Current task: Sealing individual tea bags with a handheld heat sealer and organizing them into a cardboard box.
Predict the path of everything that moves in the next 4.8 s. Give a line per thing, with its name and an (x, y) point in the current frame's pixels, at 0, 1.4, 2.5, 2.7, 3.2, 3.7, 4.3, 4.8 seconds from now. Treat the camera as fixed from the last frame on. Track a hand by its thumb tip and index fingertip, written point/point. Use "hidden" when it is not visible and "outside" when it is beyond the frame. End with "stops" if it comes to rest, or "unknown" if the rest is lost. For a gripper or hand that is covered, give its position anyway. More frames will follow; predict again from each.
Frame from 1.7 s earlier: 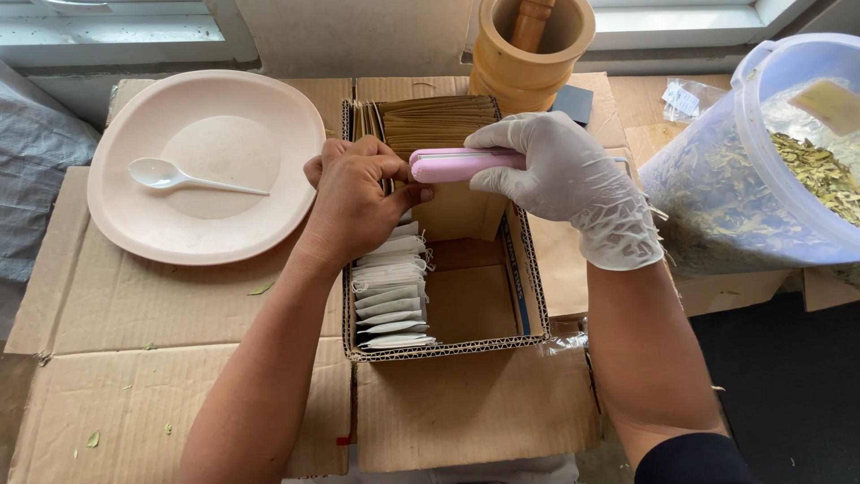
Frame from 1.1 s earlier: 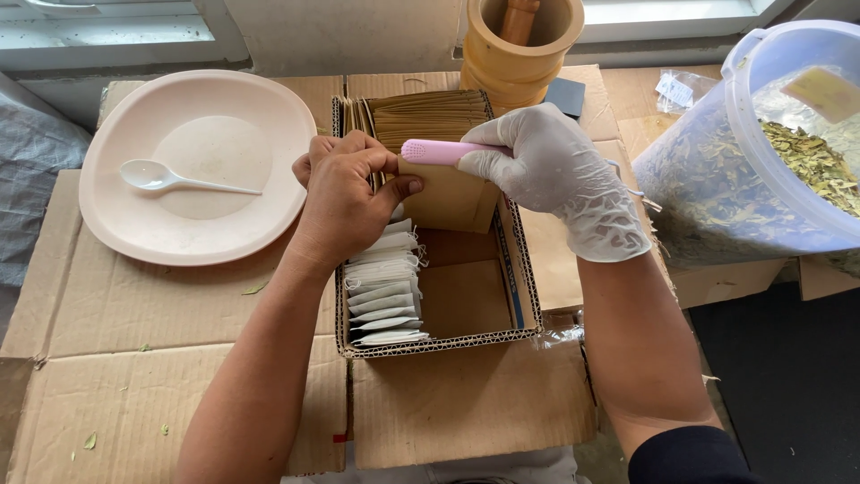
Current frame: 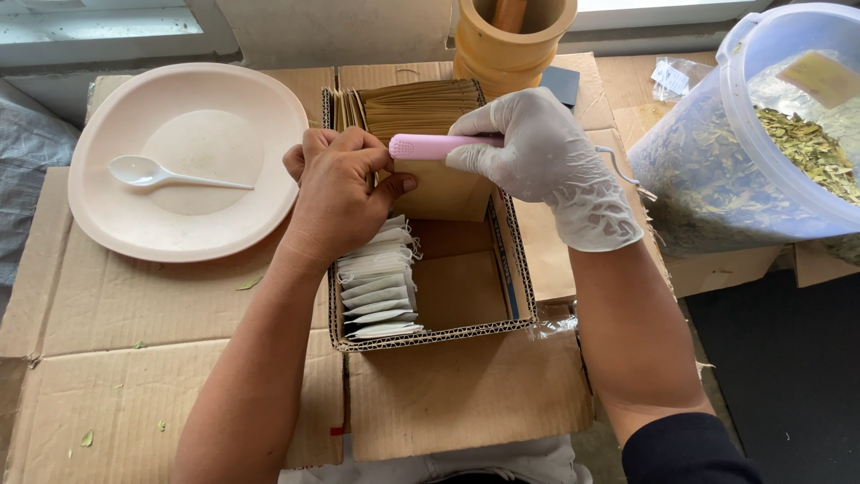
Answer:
pink handheld heat sealer: (449, 147) (442, 147) (431, 149) (433, 150) (432, 149) (430, 152) stops
left hand: (414, 179)/(394, 178) (434, 186)/(408, 94) (423, 175)/(422, 134) stops
right hand: (452, 158)/(451, 154) (457, 144)/(448, 154) (440, 144)/(436, 148) (443, 146)/(436, 147) (442, 143)/(438, 154) (441, 147)/(440, 160) (440, 148)/(431, 148) (440, 147)/(430, 147)

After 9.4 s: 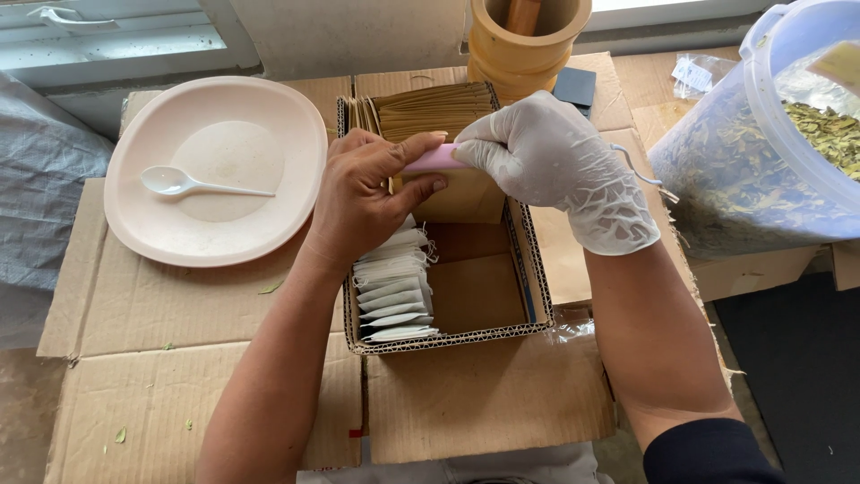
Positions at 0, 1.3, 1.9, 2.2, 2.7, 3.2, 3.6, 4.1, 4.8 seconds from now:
pink handheld heat sealer: (445, 157) (545, 118) (622, 140) (622, 142) (608, 144) (611, 151) (605, 149) (599, 185) (599, 185)
brown paper sachet: (461, 195) (480, 210) (480, 210) (480, 210) (480, 210) (480, 210) (480, 210) (480, 210) (446, 180)
left hand: (441, 181)/(435, 134) (468, 144)/(457, 85) (566, 150)/(573, 131) (568, 160)/(569, 137) (562, 161)/(555, 139) (566, 155)/(553, 148) (521, 153)/(539, 97) (471, 157)/(491, 124) (435, 132)/(425, 122)
right hand: (459, 149)/(452, 151) (539, 126)/(533, 109) (602, 159)/(600, 130) (585, 166)/(593, 127) (575, 166)/(588, 131) (584, 156)/(588, 136) (573, 154)/(582, 127) (509, 191)/(515, 123) (485, 188)/(486, 128)

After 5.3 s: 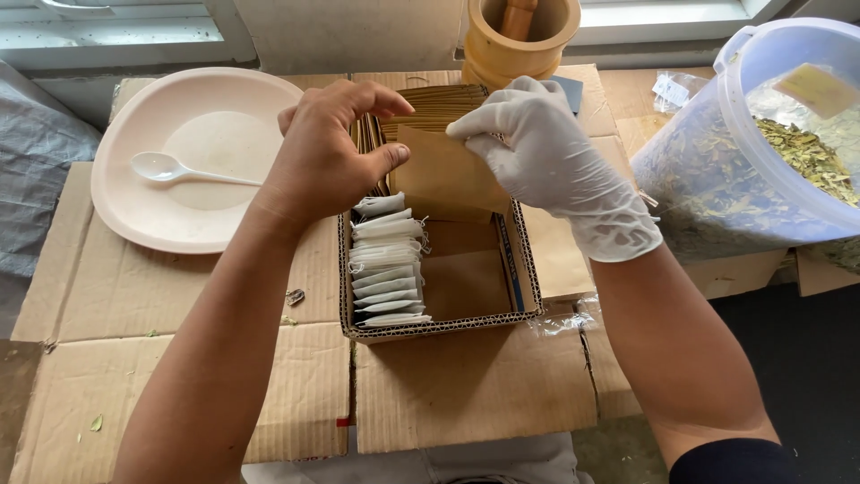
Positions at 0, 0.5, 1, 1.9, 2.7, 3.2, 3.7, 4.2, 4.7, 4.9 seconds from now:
left hand: (406, 151)/(408, 117) (411, 169)/(409, 166) (401, 174)/(403, 183) (390, 164)/(396, 179) (404, 172)/(403, 164) (420, 156)/(413, 121) (439, 183)/(420, 136) (466, 215)/(423, 136) (438, 206)/(417, 150) (386, 196)/(398, 177)
right hand: (468, 140)/(446, 135) (449, 172)/(429, 149) (477, 191)/(472, 141) (486, 137)/(447, 113) (465, 205)/(459, 111) (456, 204)/(451, 129) (447, 205)/(445, 146) (450, 210)/(442, 148) (436, 209)/(433, 154) (436, 211)/(413, 157)

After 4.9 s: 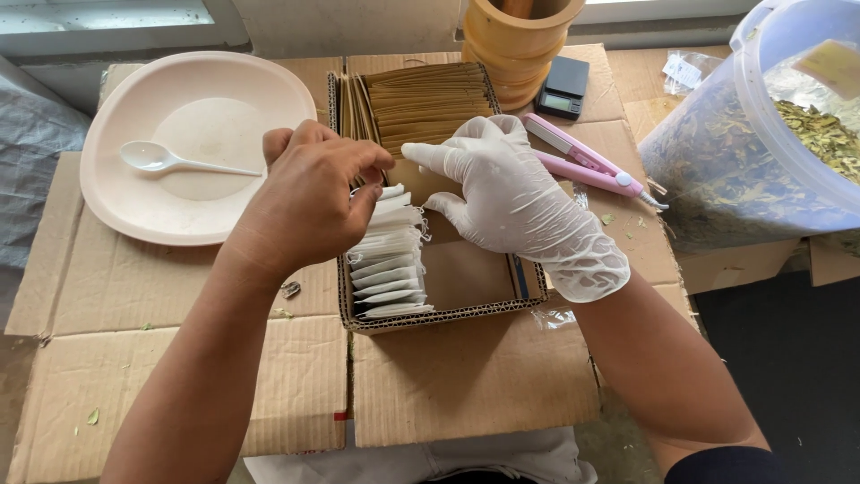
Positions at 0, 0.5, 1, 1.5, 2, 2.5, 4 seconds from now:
pink handheld heat sealer: (580, 159) (580, 159) (580, 159) (580, 159) (580, 159) (580, 159) (626, 142)
white tea bag: (386, 192) (375, 197) (389, 190) (461, 185) (453, 198) (452, 187) (481, 196)
left hand: (380, 189)/(392, 168) (377, 215)/(368, 183) (379, 210)/(378, 172) (443, 176)/(441, 168) (445, 187)/(428, 185) (440, 174)/(425, 165) (623, 179)/(575, 126)
right hand: (433, 203)/(408, 147) (411, 201)/(367, 150) (433, 178)/(412, 83) (495, 170)/(481, 86) (487, 175)/(454, 111) (476, 160)/(454, 109) (609, 162)/(607, 127)

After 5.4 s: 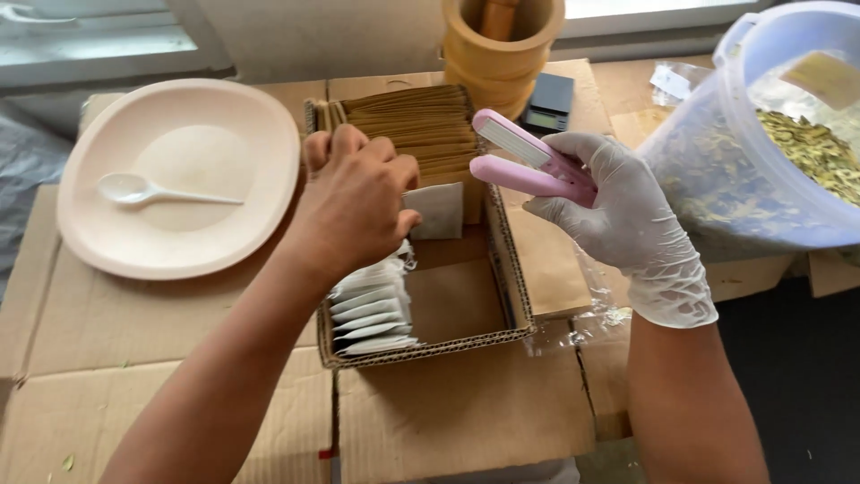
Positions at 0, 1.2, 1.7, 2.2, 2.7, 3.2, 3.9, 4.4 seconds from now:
pink handheld heat sealer: (535, 163) (472, 164) (459, 177) (451, 171) (425, 178) (424, 178) (428, 174) (444, 166)
white tea bag: (433, 211) (430, 208) (418, 212) (416, 197) stops
left hand: (419, 219)/(399, 194) (401, 192)/(397, 192) (396, 201)/(373, 151) (393, 207)/(371, 148) (392, 205)/(366, 128) (409, 215)/(398, 164) (409, 214)/(378, 134) (402, 206)/(375, 144)
right hand: (531, 204)/(540, 153) (466, 205)/(459, 160) (457, 208)/(462, 176) (448, 195)/(457, 173) (430, 204)/(424, 179) (424, 200)/(435, 192) (441, 178)/(436, 174) (453, 177)/(442, 155)

